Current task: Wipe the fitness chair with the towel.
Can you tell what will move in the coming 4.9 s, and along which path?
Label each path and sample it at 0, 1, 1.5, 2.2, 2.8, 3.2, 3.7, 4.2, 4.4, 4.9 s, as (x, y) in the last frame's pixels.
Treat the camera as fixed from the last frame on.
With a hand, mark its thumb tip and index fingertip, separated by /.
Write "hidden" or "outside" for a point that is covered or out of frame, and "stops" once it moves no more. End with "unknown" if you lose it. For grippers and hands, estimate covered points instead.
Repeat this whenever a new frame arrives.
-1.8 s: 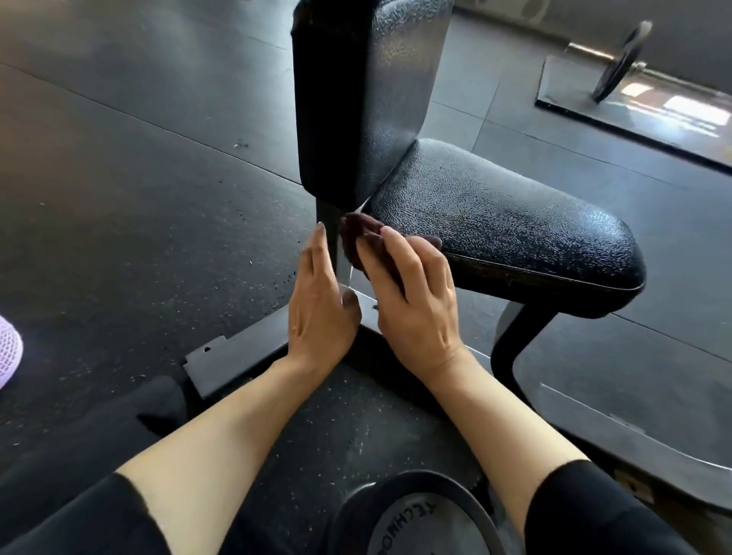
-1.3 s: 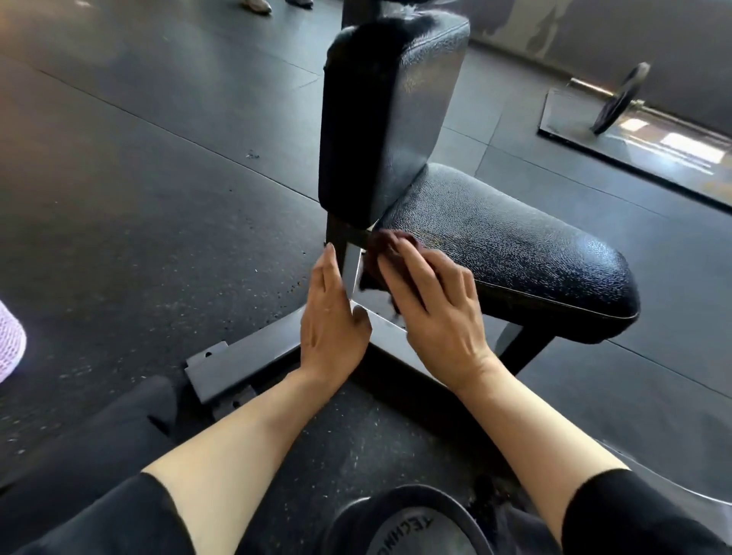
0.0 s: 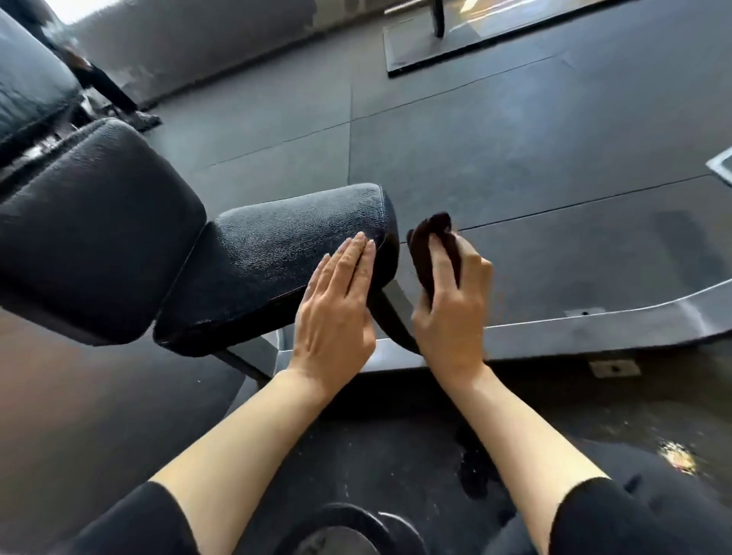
dark maroon towel: (435, 249) (401, 198) (357, 217) (212, 282) (104, 293) hidden hidden hidden hidden hidden
left hand: (355, 310)/(363, 241) (361, 272)/(370, 240) (349, 278)/(343, 238) (177, 330)/(166, 321) (96, 334)/(84, 299) unknown
right hand: (430, 277)/(437, 236) (412, 229)/(397, 190) (373, 246)/(345, 211) (226, 299)/(206, 252) (110, 292)/(116, 292) unknown

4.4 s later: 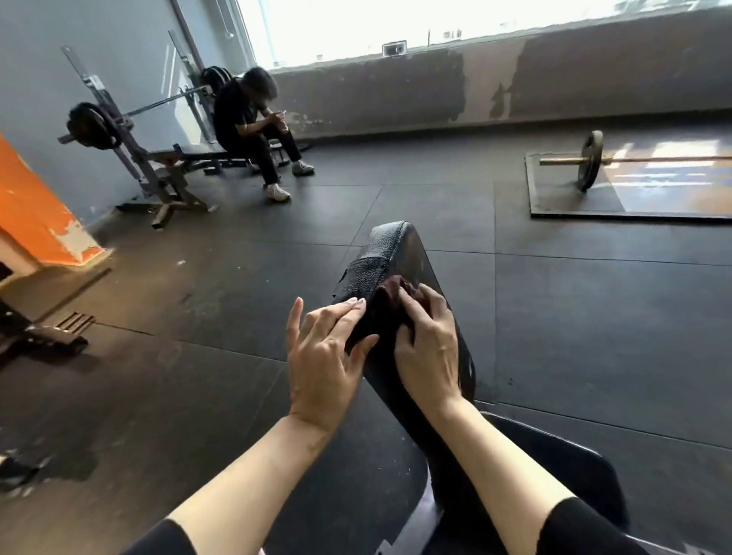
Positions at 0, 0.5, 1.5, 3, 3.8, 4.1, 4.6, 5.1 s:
dark maroon towel: (395, 300) (388, 282) (413, 246) (422, 247) (434, 286) (434, 297) (432, 304) (429, 314)
left hand: (372, 330)/(360, 301) (374, 327)/(361, 300) (398, 282)/(393, 243) (405, 287)/(397, 252) (411, 293)/(406, 294) (411, 294)/(406, 297) (411, 294)/(406, 295) (406, 354)/(389, 305)
right hand: (406, 325)/(398, 286) (394, 299)/(393, 273) (414, 264)/(411, 235) (429, 259)/(422, 239) (438, 302)/(430, 275) (438, 316)/(432, 288) (416, 313)/(415, 276) (432, 348)/(422, 310)

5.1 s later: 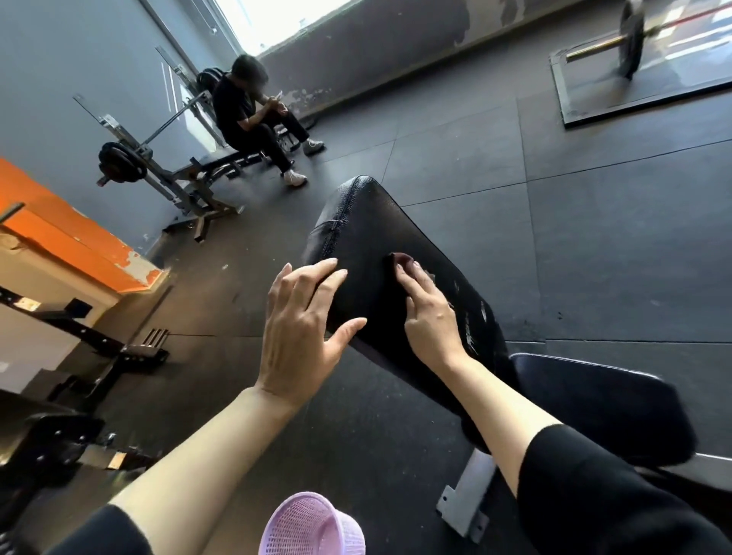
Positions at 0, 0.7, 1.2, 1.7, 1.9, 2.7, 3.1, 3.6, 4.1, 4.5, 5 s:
dark maroon towel: (403, 267) (384, 297) (405, 328) (377, 325) (407, 341) (440, 347) (451, 337) (431, 331) (441, 319) (439, 319) (426, 299)
left hand: (362, 314)/(337, 268) (314, 360)/(324, 295) (307, 375)/(334, 320) (319, 401)/(339, 333) (330, 405)/(353, 343) (368, 414)/(390, 357) (374, 411)/(397, 355) (375, 413)/(397, 354) (384, 413)/(402, 353) (395, 399)/(402, 356) (392, 397)/(403, 350)
right hand: (412, 301)/(395, 264) (388, 329)/(372, 292) (405, 370)/(397, 319) (375, 366)/(367, 311) (411, 385)/(400, 332) (449, 389)/(436, 338) (455, 377)/(450, 327) (433, 370)/(421, 321) (444, 344)/(453, 304) (406, 343)/(407, 308) (426, 334)/(427, 295)

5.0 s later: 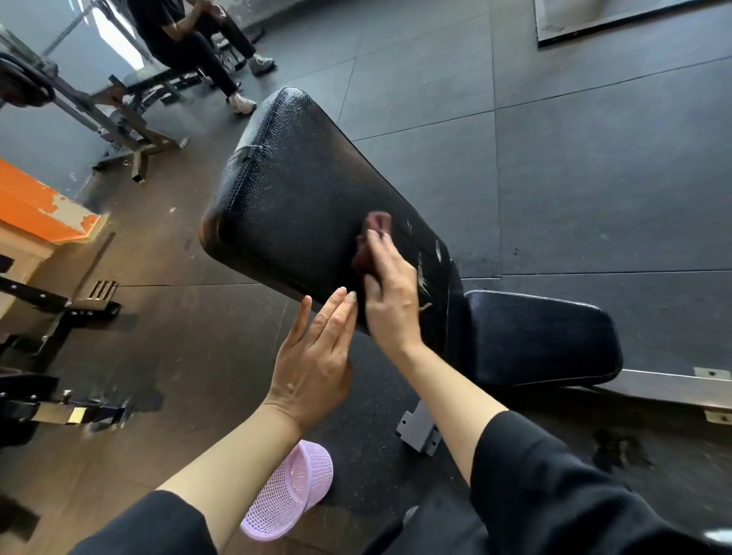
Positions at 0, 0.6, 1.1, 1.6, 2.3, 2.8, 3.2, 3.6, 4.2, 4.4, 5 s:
dark maroon towel: (373, 240) (420, 285) (407, 288) (404, 276) (396, 251) (424, 275) (427, 255) (413, 218) (432, 216) (399, 193) (429, 216)
left hand: (337, 346)/(348, 297) (335, 369)/(348, 315) (345, 381)/(360, 324) (366, 373)/(375, 323) (373, 358)/(380, 313) (367, 358)/(379, 310) (386, 322)/(401, 285) (376, 294)/(384, 265) (381, 298)/(385, 251) (382, 295)/(384, 254) (386, 293)/(390, 252)
right hand: (373, 279)/(374, 236) (415, 310)/(413, 280) (399, 326)/(395, 290) (399, 323)/(393, 287) (396, 301)/(385, 263) (423, 303)/(414, 272) (414, 279)/(410, 258) (405, 252)/(395, 228) (425, 236)/(419, 214) (398, 229)/(387, 204) (422, 244)/(413, 221)

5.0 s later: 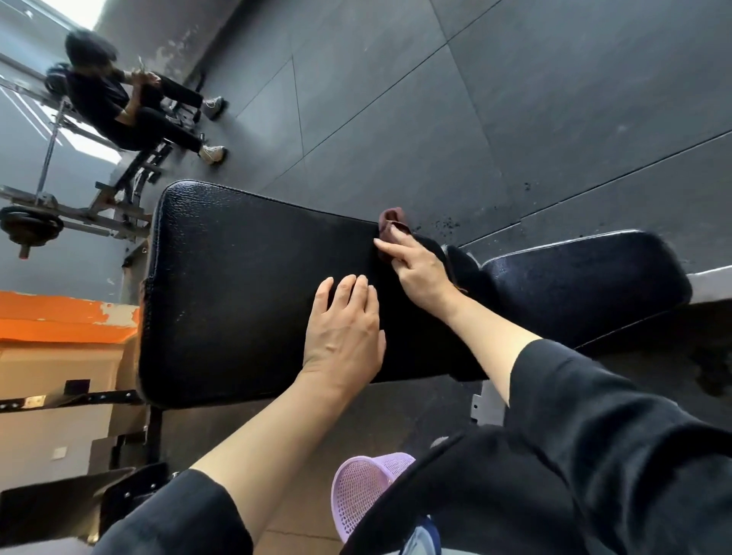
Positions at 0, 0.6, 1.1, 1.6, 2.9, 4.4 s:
dark maroon towel: (392, 227) (424, 238) (425, 240) (448, 266) (462, 291) (459, 296)
left hand: (373, 336)/(361, 290) (388, 335)/(379, 296) (388, 341)/(379, 301) (395, 350)/(389, 313) (435, 294)/(432, 282) (432, 294)/(435, 285)
right hand: (397, 260)/(378, 238) (431, 265)/(414, 243) (432, 263)/(416, 241) (451, 289)/(436, 264) (462, 300)/(472, 265) (447, 325)/(448, 260)

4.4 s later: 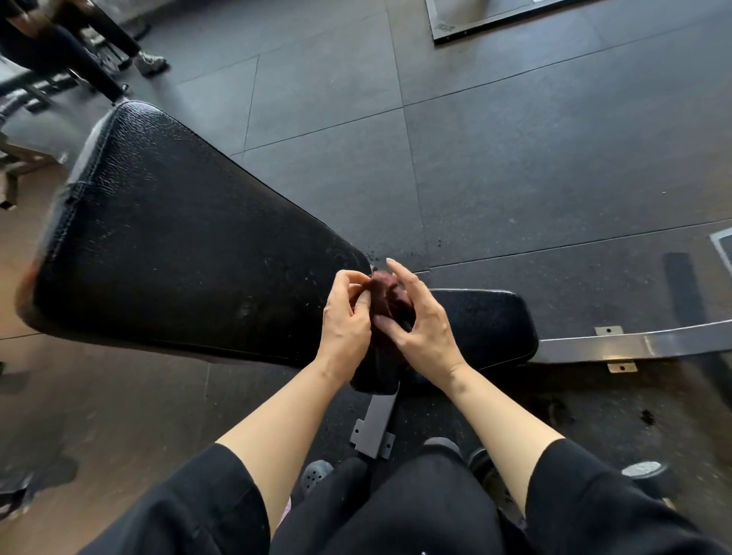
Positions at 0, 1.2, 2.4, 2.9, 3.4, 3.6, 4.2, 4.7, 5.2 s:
dark maroon towel: (389, 298) (340, 238) (262, 296) (171, 285) (286, 319) (360, 345) (240, 382) outside outside
left hand: (366, 292)/(371, 283) (319, 310)/(315, 289) (238, 388)/(252, 354) (164, 377)/(136, 331) (240, 403)/(251, 357) (270, 406)/(288, 361) (183, 413)/(175, 369) outside outside
right hand: (372, 321)/(386, 265) (339, 266)/(339, 234) (264, 342)/(261, 296) (187, 331)/(164, 274) (292, 367)/(279, 322) (356, 377)/(356, 340) (215, 390)/(244, 365) outside (21, 430)/outside

